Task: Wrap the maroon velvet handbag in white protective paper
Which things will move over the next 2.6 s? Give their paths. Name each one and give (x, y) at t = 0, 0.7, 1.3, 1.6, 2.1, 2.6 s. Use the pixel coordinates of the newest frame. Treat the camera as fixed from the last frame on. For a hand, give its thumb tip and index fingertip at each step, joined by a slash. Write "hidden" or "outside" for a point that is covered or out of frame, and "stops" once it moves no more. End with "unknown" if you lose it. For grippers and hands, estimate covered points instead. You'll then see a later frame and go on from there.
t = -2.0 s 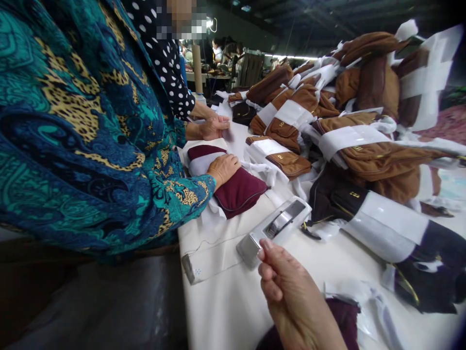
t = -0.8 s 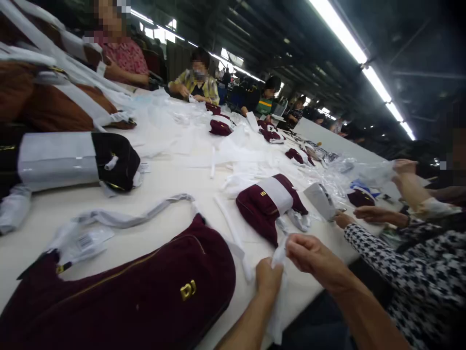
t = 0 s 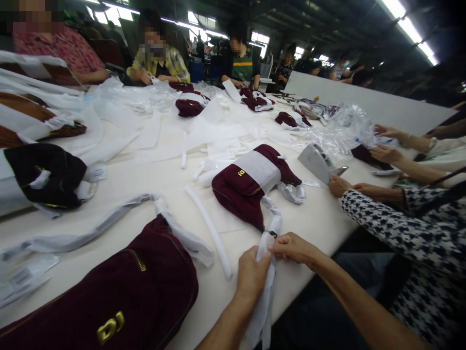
paper-wrapped bag strap: (266, 277) (267, 275) (267, 281) (270, 287) (270, 291) (266, 284)
left hand: (273, 254)/(272, 257) (272, 247)/(265, 247) (274, 254)/(260, 236) (276, 255)/(271, 254) (254, 254)/(262, 258) (262, 274)/(277, 283)
right hand: (270, 249)/(281, 257) (269, 243)/(274, 244) (267, 244)/(267, 249) (281, 275)/(280, 276) (274, 283)/(267, 276) (264, 279)/(273, 266)

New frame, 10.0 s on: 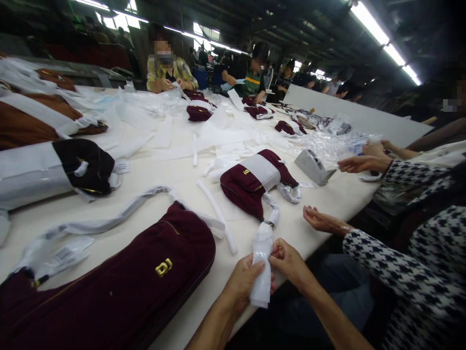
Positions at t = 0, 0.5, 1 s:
right hand: (267, 257)/(274, 254) (259, 253)/(259, 258) (267, 254)/(261, 258)

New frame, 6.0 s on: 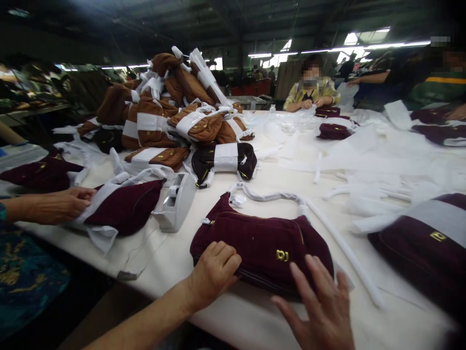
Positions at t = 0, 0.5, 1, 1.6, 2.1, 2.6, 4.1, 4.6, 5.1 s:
maroon velvet handbag with gold logo: (261, 251) (263, 249) (259, 251) (255, 248) (255, 250) (257, 245) (251, 203) (254, 237) (258, 242)
left hand: (236, 272)/(238, 265) (280, 264)/(282, 236) (275, 249)/(275, 224) (271, 259)/(276, 232) (275, 262)/(276, 229) (275, 258)/(276, 228) unknown
right hand: (284, 289)/(293, 266) (282, 287)/(268, 269) (274, 238)/(272, 225) (270, 196)/(264, 188) (261, 204)/(255, 201) (245, 212)/(245, 212) (341, 153)/(332, 153) unknown

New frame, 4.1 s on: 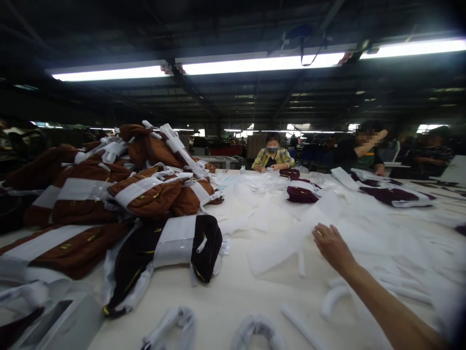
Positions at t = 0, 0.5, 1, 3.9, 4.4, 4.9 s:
maroon velvet handbag with gold logo: (211, 342) outside outside hidden hidden hidden

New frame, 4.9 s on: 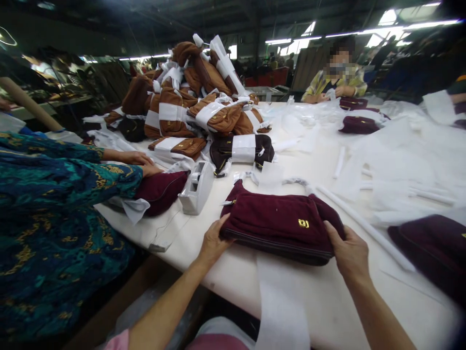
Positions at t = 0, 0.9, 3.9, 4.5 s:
maroon velvet handbag with gold logo: (280, 224) (282, 212) stops
wide white protective paper sheet: (282, 297) (279, 173) stops
long folded white paper strip: hidden hidden (288, 223) (273, 225)
narrow white foam stick: (364, 226) hidden (453, 161) (278, 228)
left hand: (235, 238)/(227, 215) (230, 225)/(237, 208) (297, 220)/(297, 219) (301, 246)/(297, 236)
right hand: (329, 226)/(329, 227) (284, 163)/(285, 167) (428, 220)/(454, 205) (331, 268)/(318, 252)

